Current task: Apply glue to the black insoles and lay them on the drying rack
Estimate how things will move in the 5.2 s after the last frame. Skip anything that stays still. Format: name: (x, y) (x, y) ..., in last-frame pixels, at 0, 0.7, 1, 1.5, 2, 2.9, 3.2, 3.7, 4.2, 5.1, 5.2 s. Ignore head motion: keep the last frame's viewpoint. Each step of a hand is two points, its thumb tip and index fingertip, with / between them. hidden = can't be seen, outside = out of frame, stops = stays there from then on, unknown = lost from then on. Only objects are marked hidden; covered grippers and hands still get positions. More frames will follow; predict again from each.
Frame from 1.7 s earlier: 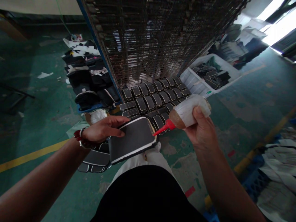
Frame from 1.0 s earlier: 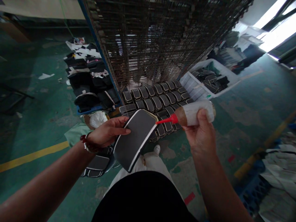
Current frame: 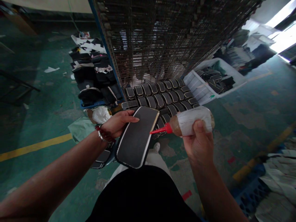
glue squeeze bottle with red nozzle: (190, 122) (184, 132) (187, 131) (194, 121) (177, 125) (178, 118) (251, 93) (160, 132) (163, 129) (197, 110) (203, 107)
black insole with white edge: (137, 136) (134, 129) (132, 123) (138, 119) (137, 116) (130, 115) (126, 116) (150, 113) (151, 117) (138, 125) (139, 127)
left hand: (140, 122)/(144, 116) (132, 115)/(138, 109) (128, 112)/(133, 107) (128, 114)/(130, 108) (125, 114)/(127, 108) (121, 115)/(120, 111) (122, 119)/(120, 118) (142, 117)/(141, 116) (142, 130)/(140, 128) (130, 122)/(135, 110) (130, 123)/(136, 112)
right hand: (199, 119)/(195, 115) (192, 135)/(190, 121) (194, 132)/(194, 119) (201, 122)/(202, 111) (182, 126)/(184, 114) (189, 112)/(182, 112) (281, 101)/(259, 80) (167, 126)/(163, 125) (170, 123)/(166, 122) (208, 105)/(201, 102) (214, 102)/(209, 100)

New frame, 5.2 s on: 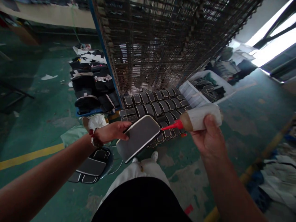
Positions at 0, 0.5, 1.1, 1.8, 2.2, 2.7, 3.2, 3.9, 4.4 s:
glue squeeze bottle with red nozzle: (199, 118) (193, 121) (194, 121) (188, 128) (183, 132) (178, 136) (176, 143) (176, 126) (170, 125)
black insole with white edge: (139, 138) (138, 137) (139, 139) (140, 142) (139, 143) (137, 142) (135, 137) (141, 134) (146, 136)
left hand: (130, 133)/(136, 122) (129, 133)/(135, 123) (131, 133)/(136, 124) (135, 140)/(141, 132) (136, 138)/(142, 129) (135, 134)/(143, 126) (133, 129)/(137, 126) (137, 131)/(139, 123) (143, 137)/(147, 128)
right hand: (209, 114)/(204, 112) (202, 117)/(199, 115) (203, 119)/(198, 117) (197, 125)/(192, 122) (189, 130)/(188, 126) (185, 136)/(182, 128) (181, 147)/(182, 132) (182, 122)/(178, 122) (173, 123)/(175, 119)

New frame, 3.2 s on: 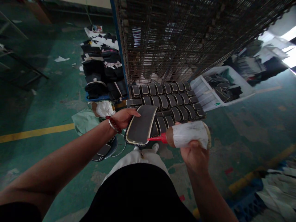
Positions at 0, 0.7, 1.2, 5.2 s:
glue squeeze bottle with red nozzle: (186, 134) (186, 119) (179, 117) (180, 128)
black insole with white edge: (142, 125) (148, 122) (153, 125) (134, 100)
left hand: (140, 117)/(145, 114) (144, 119)/(147, 112) (150, 126)/(154, 117) unknown
right hand: (191, 139)/(194, 125) (194, 115)/(188, 115) (184, 115)/(186, 112) (179, 127)/(178, 127)

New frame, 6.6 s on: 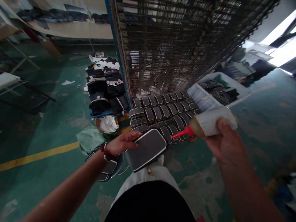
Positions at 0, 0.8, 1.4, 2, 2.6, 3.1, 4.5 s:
glue squeeze bottle with red nozzle: (210, 123) (209, 122) (204, 120) (205, 124) (201, 122) (203, 126) (209, 135)
black insole with white edge: (146, 149) (156, 155) (155, 150) (151, 145) (152, 148) (151, 143) (159, 147)
left hand: (139, 147)/(143, 139) (150, 149)/(158, 145) (149, 144)/(156, 140) (144, 140)/(151, 135) (145, 142)/(152, 138) (145, 139)/(151, 132) (156, 138)/(155, 130)
right hand: (219, 118)/(217, 116) (217, 116)/(212, 115) (213, 114)/(208, 114) (212, 119)/(206, 120) (210, 116)/(202, 119) (211, 120)/(203, 123) (220, 131)/(210, 132)

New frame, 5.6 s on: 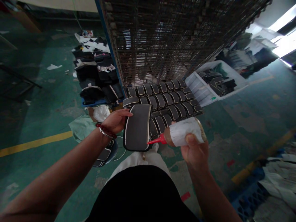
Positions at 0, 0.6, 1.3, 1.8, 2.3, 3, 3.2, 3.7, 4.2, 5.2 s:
glue squeeze bottle with red nozzle: (182, 133) (194, 123) (188, 127) (168, 130) (214, 109) (160, 128) (163, 127) (163, 130) (205, 104) (203, 112)
black insole with white edge: (138, 128) (140, 122) (142, 119) (140, 115) (136, 115) (155, 114) (155, 116) (146, 123) (143, 124) (146, 128)
left hand: (133, 116)/(138, 109) (128, 118)/(133, 111) (130, 120)/(132, 114) (128, 119)/(128, 113) (131, 122)/(130, 120) (154, 120)/(155, 120) (151, 128)/(151, 124) (135, 115)/(138, 112) (133, 123)/(140, 109) (135, 130)/(144, 115)
right hand: (188, 133)/(188, 123) (201, 123)/(202, 113) (196, 127)/(194, 118) (175, 126)/(172, 125) (234, 105)/(220, 104) (169, 125)/(163, 124) (171, 123)/(166, 122) (167, 122)/(160, 122) (215, 98)/(210, 98) (214, 107)/(207, 107)

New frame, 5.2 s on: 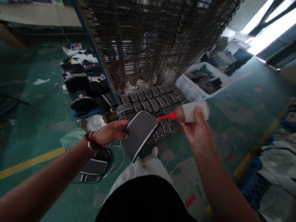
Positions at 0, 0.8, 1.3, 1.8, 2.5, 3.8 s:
glue squeeze bottle with red nozzle: (190, 113) (191, 120) (186, 125) (180, 129) (174, 134) (167, 125)
black insole with white edge: (139, 135) (140, 139) (139, 140) (137, 139) (132, 131) (145, 135)
left hand: (127, 139)/(135, 123) (134, 140)/(139, 130) (135, 135)/(138, 127) (134, 130)/(140, 123) (127, 124)/(133, 117) (141, 134)/(145, 124)
right hand: (198, 107)/(194, 108) (199, 116)/(195, 114) (194, 121)/(190, 119) (186, 129)/(184, 120) (179, 136)/(181, 123) (171, 122)/(172, 116)

